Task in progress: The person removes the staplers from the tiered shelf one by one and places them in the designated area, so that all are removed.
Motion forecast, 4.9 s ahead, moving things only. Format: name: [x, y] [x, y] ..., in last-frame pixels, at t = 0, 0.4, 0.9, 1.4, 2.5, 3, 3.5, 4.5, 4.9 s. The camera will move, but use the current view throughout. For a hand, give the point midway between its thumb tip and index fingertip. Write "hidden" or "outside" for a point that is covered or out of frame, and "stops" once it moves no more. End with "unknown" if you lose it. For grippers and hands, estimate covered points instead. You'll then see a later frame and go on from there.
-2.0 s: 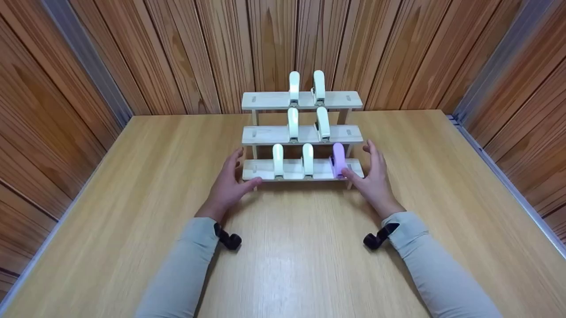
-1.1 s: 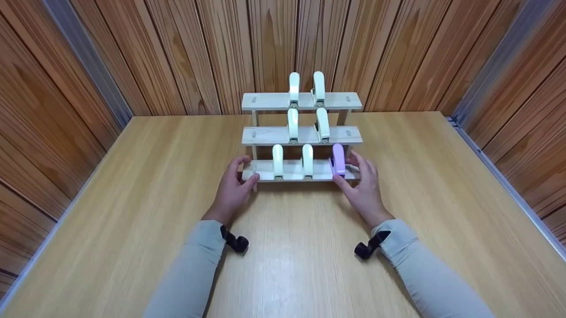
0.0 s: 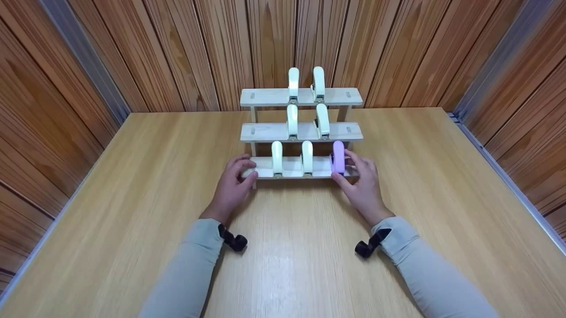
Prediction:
purple stapler: [338, 157] [338, 158] [339, 157] [342, 157] [372, 157] [374, 155] stops
left hand: [261, 169] [262, 169] [257, 163] stops
right hand: [342, 163] [343, 163] [345, 162] [349, 161] [379, 161] [380, 159] [382, 157] [387, 156] [381, 149]

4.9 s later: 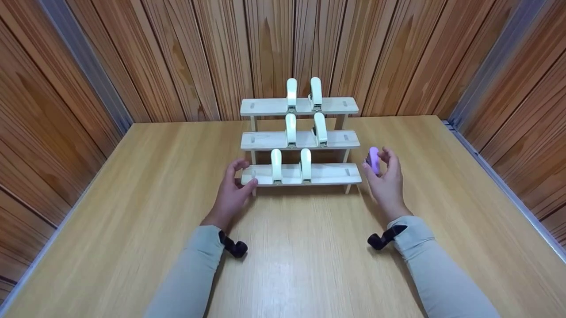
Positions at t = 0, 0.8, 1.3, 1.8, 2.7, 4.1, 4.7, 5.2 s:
pale green stapler: [305, 165] [305, 165] [305, 165] [305, 165] [305, 164] [332, 158] [354, 158] [372, 157]
right hand: [377, 156] [331, 166] [317, 168] [310, 171] [310, 171] [338, 166] [360, 165] [376, 166]

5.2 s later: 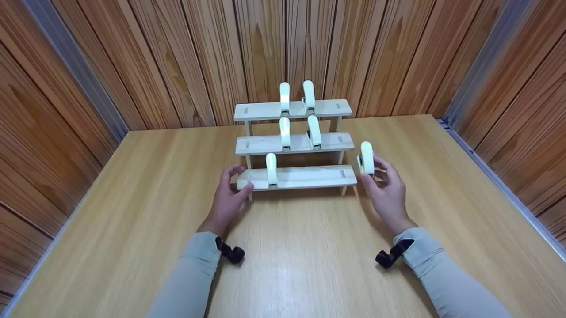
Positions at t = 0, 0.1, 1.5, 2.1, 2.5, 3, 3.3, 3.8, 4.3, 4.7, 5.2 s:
pale green stapler: [366, 158] [370, 158] [388, 150] [385, 150] stops
right hand: [371, 167] [376, 167] [395, 155] [392, 155] [391, 154] [391, 154] [394, 150] [395, 141] [367, 149] [343, 156] [322, 165]

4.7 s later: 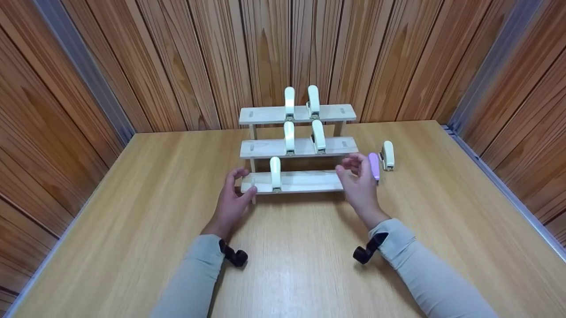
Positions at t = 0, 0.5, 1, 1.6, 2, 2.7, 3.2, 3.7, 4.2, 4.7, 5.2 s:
pale green stapler: [275, 173] [275, 173] [275, 173] [275, 173] [275, 173] [275, 173] [275, 172] [275, 172] [276, 174] [285, 178] [297, 178]
right hand: [347, 161] [326, 169] [302, 177] [288, 179] [283, 180] [279, 181] [280, 180] [280, 180] [282, 182] [291, 186] [304, 186]

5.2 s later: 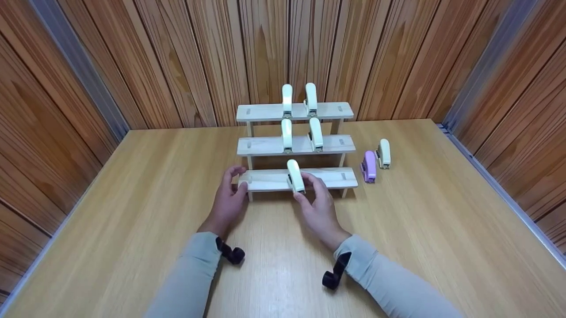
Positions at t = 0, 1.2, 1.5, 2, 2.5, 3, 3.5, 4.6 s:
pale green stapler: [294, 176] [338, 174] [350, 173] [372, 171] [387, 169] [403, 164] [410, 160] [409, 156]
right hand: [301, 184] [345, 182] [357, 181] [379, 179] [394, 176] [409, 171] [417, 166] [416, 160]

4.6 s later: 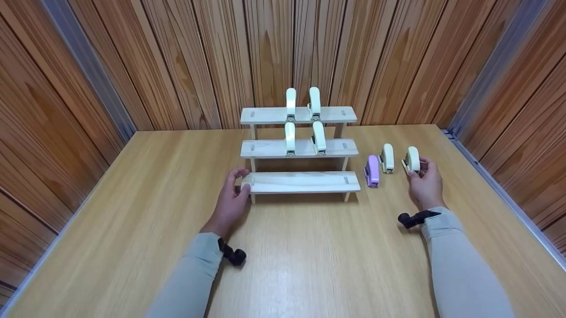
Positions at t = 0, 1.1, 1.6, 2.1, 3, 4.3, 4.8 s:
right hand: [420, 165] [427, 157] [418, 153] [392, 144] [344, 138] [324, 144] [326, 142]

